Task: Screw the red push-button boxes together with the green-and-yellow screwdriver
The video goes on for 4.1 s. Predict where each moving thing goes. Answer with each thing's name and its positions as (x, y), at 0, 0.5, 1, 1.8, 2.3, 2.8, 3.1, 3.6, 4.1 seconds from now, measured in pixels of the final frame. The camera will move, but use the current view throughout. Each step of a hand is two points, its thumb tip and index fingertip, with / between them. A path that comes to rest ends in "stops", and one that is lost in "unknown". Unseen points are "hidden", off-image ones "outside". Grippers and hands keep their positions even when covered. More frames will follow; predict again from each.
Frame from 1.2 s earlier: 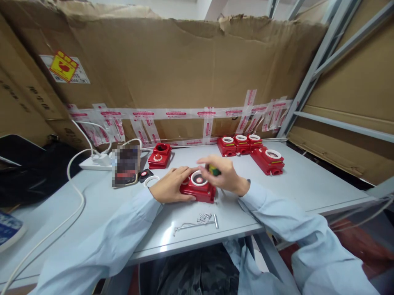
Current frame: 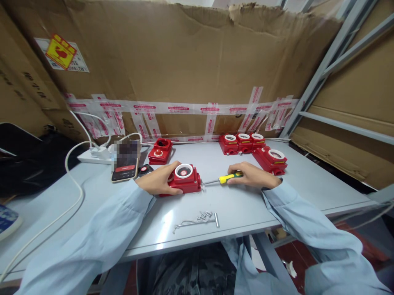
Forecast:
red push-button box with white ring: (182, 179) (182, 179) (183, 179) (181, 179) (181, 179) (181, 179) (180, 179) (172, 162) (175, 170)
green-and-yellow screwdriver: (225, 179) (225, 180) (225, 180) (222, 181) (221, 181) (221, 183) (222, 181) (217, 179) (212, 181)
left hand: (183, 192)/(185, 172) (183, 192)/(185, 173) (183, 192)/(184, 173) (182, 191)/(183, 172) (182, 191)/(183, 173) (182, 191)/(183, 172) (181, 191)/(181, 173) (174, 176)/(174, 153) (180, 179)/(178, 156)
right hand: (227, 183)/(230, 179) (228, 185)/(231, 180) (228, 184)/(231, 179) (225, 186)/(228, 182) (221, 186)/(224, 183) (222, 189)/(223, 183) (223, 187)/(224, 180) (218, 185)/(217, 179) (215, 187)/(213, 182)

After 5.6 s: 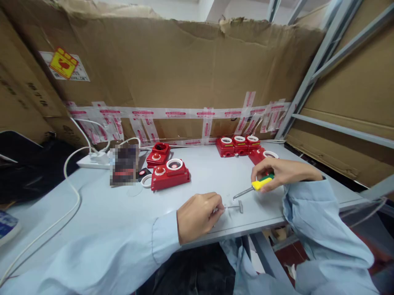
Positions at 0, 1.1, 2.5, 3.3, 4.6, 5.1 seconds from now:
green-and-yellow screwdriver: (256, 186) (253, 195) (243, 196) (237, 190) (234, 190) (233, 191)
metal T-handle wrench with white tie: (230, 207) (232, 214) (217, 213) stops
left hand: (221, 211)/(220, 215) (207, 222)/(215, 217) (209, 240)/(214, 226) (175, 221)/(183, 219) (173, 226)/(181, 227) (179, 219)/(185, 221)
right hand: (262, 193)/(255, 185) (259, 204)/(252, 196) (247, 206)/(242, 195) (242, 198)/(236, 190) (241, 197)/(233, 188) (239, 196)/(232, 189)

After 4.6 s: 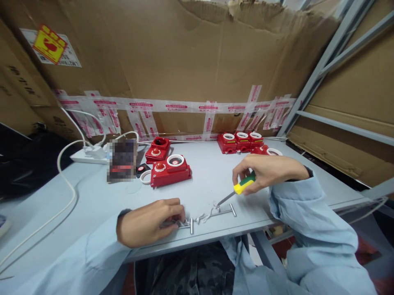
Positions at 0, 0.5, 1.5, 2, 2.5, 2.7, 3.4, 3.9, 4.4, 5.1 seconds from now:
left hand: (174, 225)/(182, 226) (180, 217)/(186, 220) (189, 215)/(189, 220) (187, 222)/(191, 226) (163, 220)/(166, 223) (156, 217)/(164, 214) (171, 221)/(174, 221) (178, 220)/(186, 223) (177, 224)/(182, 228) (190, 209)/(197, 206)

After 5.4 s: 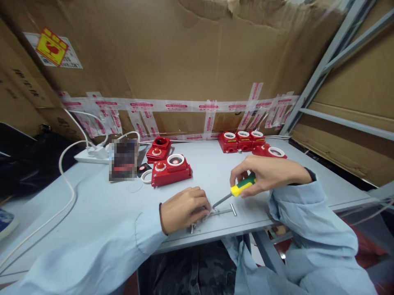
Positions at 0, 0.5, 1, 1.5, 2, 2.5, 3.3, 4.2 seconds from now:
red push-button box with white ring: (172, 170) (172, 170) (172, 170) (179, 171) (189, 181) (190, 181) (190, 182) (183, 185)
green-and-yellow screwdriver: (235, 191) (236, 196) (229, 158) (233, 131) (220, 161) (217, 160) (210, 160) (202, 164)
left hand: (209, 211)/(209, 214) (215, 218)/(214, 219) (171, 175)/(174, 158) (180, 178)/(179, 156) (188, 192)/(190, 168) (187, 192)/(190, 168) (195, 186)/(198, 163) (200, 183)/(196, 182)
right hand: (242, 198)/(234, 188) (244, 205)/(234, 194) (235, 165)/(235, 154) (227, 130)/(234, 128) (214, 148)/(223, 149) (210, 150)/(218, 150) (200, 148)/(214, 151) (187, 165)/(197, 158)

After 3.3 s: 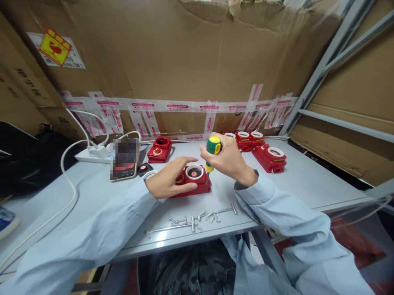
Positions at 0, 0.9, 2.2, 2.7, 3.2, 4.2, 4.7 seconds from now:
red push-button box with white ring: (191, 181) (185, 184) stops
green-and-yellow screwdriver: (211, 159) (203, 163) (199, 160) (199, 159) (198, 157) (197, 157) (200, 156)
left hand: (196, 185)/(199, 162) (201, 182)/(197, 181) (202, 170)/(204, 169) (201, 168)/(202, 164) (201, 170)/(200, 163) (200, 169)/(204, 158) (201, 168)/(204, 164)
right hand: (202, 148)/(216, 151) (190, 164)/(199, 157) (191, 159)/(187, 142) (192, 157)/(192, 141) (191, 157)/(196, 138) (196, 157)/(195, 137) (197, 158)/(195, 137)

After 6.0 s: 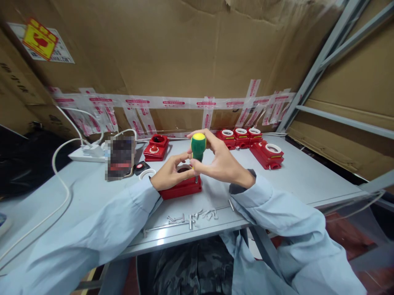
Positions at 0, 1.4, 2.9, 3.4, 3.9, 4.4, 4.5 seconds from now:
green-and-yellow screwdriver: (198, 156) (207, 156) (215, 140) (210, 142) (201, 146) stops
left hand: (201, 173)/(199, 167) (199, 182)/(197, 179) (189, 218)/(189, 222) (191, 197)/(192, 203) (190, 188)/(191, 169) stops
right hand: (192, 161)/(188, 139) (194, 152)/(202, 142) (210, 130)/(219, 113) (202, 138)/(213, 118) (195, 146)/(203, 127) stops

